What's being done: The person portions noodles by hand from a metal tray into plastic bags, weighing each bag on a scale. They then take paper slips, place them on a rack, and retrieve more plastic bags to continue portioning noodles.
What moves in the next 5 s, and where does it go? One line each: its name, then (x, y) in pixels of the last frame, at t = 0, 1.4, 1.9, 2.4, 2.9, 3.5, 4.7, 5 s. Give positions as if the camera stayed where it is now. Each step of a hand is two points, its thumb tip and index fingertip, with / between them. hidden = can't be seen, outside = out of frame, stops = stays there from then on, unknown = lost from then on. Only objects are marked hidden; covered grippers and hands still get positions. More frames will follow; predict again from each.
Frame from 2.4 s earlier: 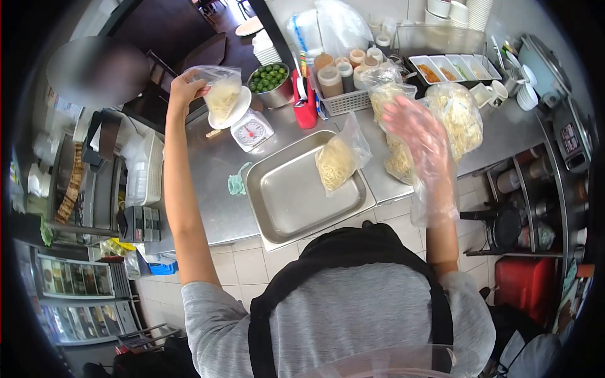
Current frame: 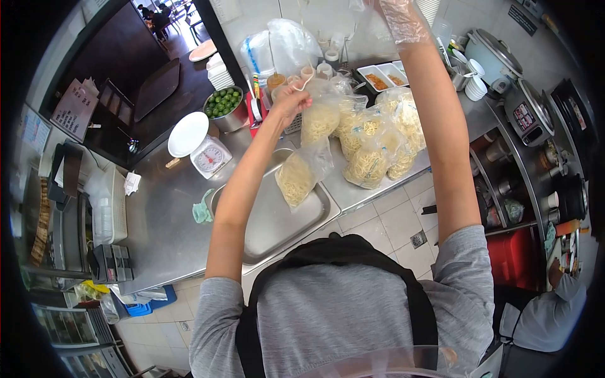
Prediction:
clear bag of noodles (fuller): (320, 115) (319, 133) stops
clear bag of noodles (smaller): (301, 175) (272, 178) (242, 173) (167, 125) (198, 131) (177, 121) (295, 171) (295, 171)
left hand: (309, 95)/(310, 84) (262, 170)/(253, 145) (222, 167)/(217, 138) (142, 99)/(142, 90) (209, 92)/(189, 78) (162, 107)/(172, 107) (346, 220)/(342, 191) (298, 185)/(255, 181)
right hand: outside (225, 93)/(224, 90) (238, 143)/(234, 141) (262, 94)/(253, 84) (354, 135)/(345, 125) (413, 154)/(406, 146) (319, 100)/(347, 81) (282, 170)/(283, 147)

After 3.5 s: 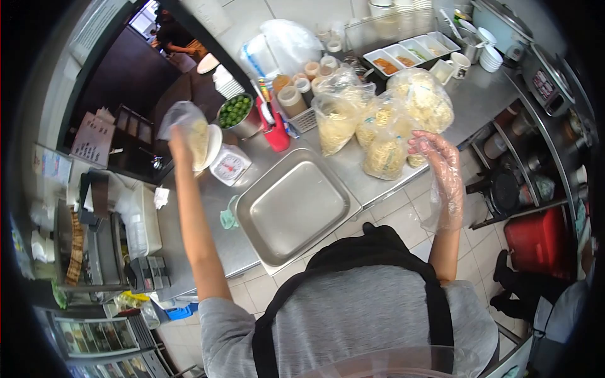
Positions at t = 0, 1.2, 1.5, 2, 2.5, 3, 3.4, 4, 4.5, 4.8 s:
clear bag of noodles (smaller): (192, 137) (312, 168) stops
white printed paper slip: hidden hidden hidden (130, 249) (130, 249) (130, 249) (129, 249) (130, 277) (143, 273) (175, 283)
white printed paper slip: hidden hidden hidden hidden hidden hidden (74, 210) (74, 210) (87, 264) (165, 295)
left hand: (174, 127)/(184, 125) (359, 220)/(352, 191) (307, 190)/(265, 190) (261, 222)/(288, 207) (211, 340)/(214, 320) outside/(184, 370) (153, 343)/(150, 334) (132, 283)/(129, 279) (136, 278)/(141, 273) (174, 285)/(178, 284)
right hand: (423, 144)/(415, 136) (313, 102)/(340, 75) (292, 174)/(292, 151) (296, 240)/(286, 232) (197, 272)/(191, 267) (164, 292)/(159, 289) (133, 257)/(132, 255) (107, 274)/(107, 274) (92, 260)/(93, 259) (172, 294)/(169, 291)

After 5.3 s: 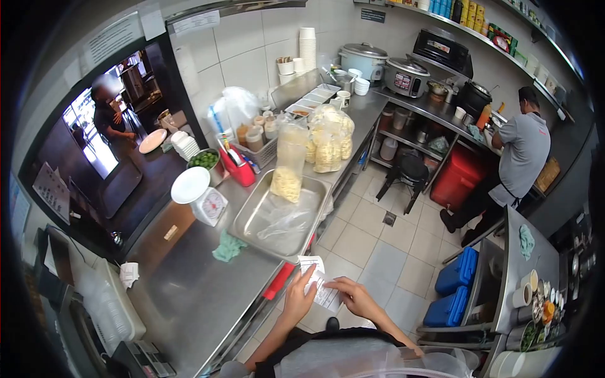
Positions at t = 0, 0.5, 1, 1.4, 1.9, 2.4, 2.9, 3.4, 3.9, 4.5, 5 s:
white printed paper slip: (311, 268) (276, 167) (297, 112) (295, 115) (355, 93) (441, 115) (460, 110) (458, 116) (449, 88) hidden hidden
white printed paper slip: (328, 294) (300, 171) (244, 27) (218, 16) hidden hidden hidden hidden hidden hidden hidden
left hand: (315, 283)/(313, 265) (273, 210)/(259, 191) (297, 170)/(281, 153) (299, 161)/(281, 152) (340, 142)/(324, 128) (420, 166)/(421, 154) (429, 142)/(424, 135) (429, 141)/(422, 136) (402, 119)/(396, 113) (435, 63)/(426, 59) (432, 63)/(424, 59)
right hand: (345, 296)/(326, 284) (322, 173)/(303, 168) (254, 36)/(249, 27) (225, 18)/(222, 12) (354, 123)/(350, 127) (429, 149)/(426, 146) (461, 126)/(460, 122) (460, 127)/(460, 127) (396, 116)/(393, 116) (409, 45)/(406, 43) (394, 41)/(396, 40)

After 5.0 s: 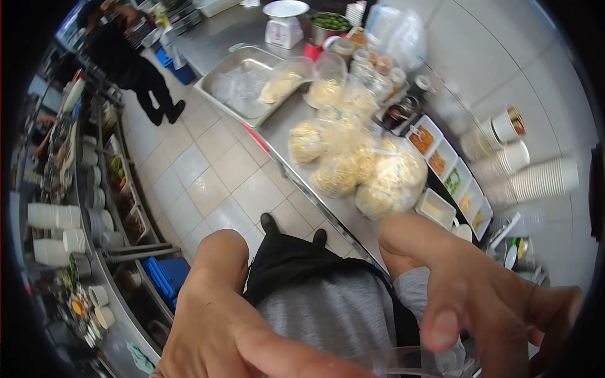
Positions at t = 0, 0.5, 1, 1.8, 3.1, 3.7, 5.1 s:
left hand: outside (37, 252)/(29, 224) (107, 158)/(110, 156) (115, 82)/(117, 82) (106, 66)/(108, 65) (106, 66)/(107, 65) (117, 57)/(119, 57)

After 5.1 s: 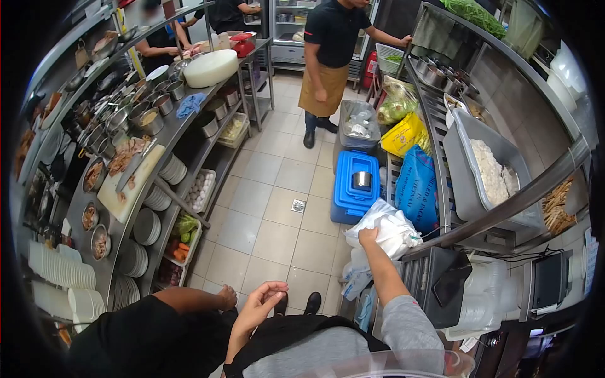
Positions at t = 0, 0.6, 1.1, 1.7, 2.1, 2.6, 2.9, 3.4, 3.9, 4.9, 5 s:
bundle of white plastic bags: (386, 231) (383, 240) (383, 240) (383, 240) (383, 240) (395, 208) (395, 206) (404, 200) (397, 216) (364, 229) (364, 229)
empty clear plastic bag: hidden (338, 222) (322, 247) (351, 187) (409, 211) hidden hidden hidden hidden hidden hidden
left hand: (282, 295)/(285, 286) (288, 273)/(289, 263) (319, 249)/(322, 245) (333, 171)/(337, 163) (296, 267)/(299, 264) (255, 316)/(256, 315) (259, 325)/(259, 324) (264, 317)/(265, 316) (269, 320)/(268, 317) (267, 318)/(266, 316) (264, 317)/(263, 314)
right hand: (361, 236)/(362, 235) (324, 250)/(324, 251) (334, 251)/(333, 246) (344, 282)/(353, 277) (360, 260)/(365, 258) (378, 212)/(378, 211) (384, 215)/(384, 202) (391, 209)/(384, 202) (388, 228)/(384, 221) (342, 264)/(347, 261) (342, 262)/(346, 261)

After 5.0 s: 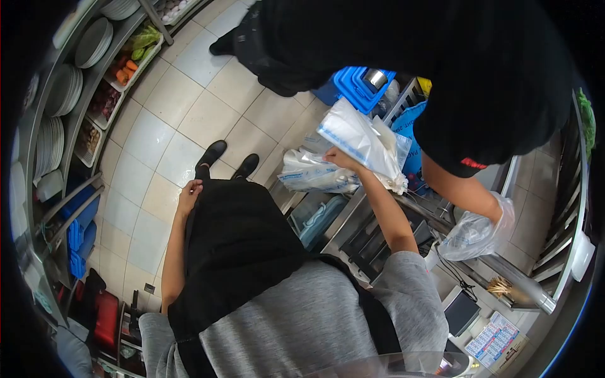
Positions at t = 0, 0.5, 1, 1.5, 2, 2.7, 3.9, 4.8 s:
bundle of white plastic bags: (364, 140) (363, 148) (384, 151) (384, 151) (384, 151) (384, 151) hidden hidden
empty clear plastic bag with blue print: hidden hidden (247, 150) (227, 167) (271, 266) (231, 368) outside outside
left hand: (201, 186)/(201, 182) (187, 175)/(187, 169) (207, 158)/(209, 142) (259, 91)/(249, 99) (319, 239)/(313, 233) (223, 369)/(228, 366) (296, 377)/outside (306, 367)/(323, 372)
right hand: (321, 160)/(324, 160) (354, 143)/(354, 144) (234, 151)/(236, 153) (247, 228)/(249, 212) (252, 294)/(258, 279) (231, 372)/(233, 368) (253, 356)/(262, 363) outside

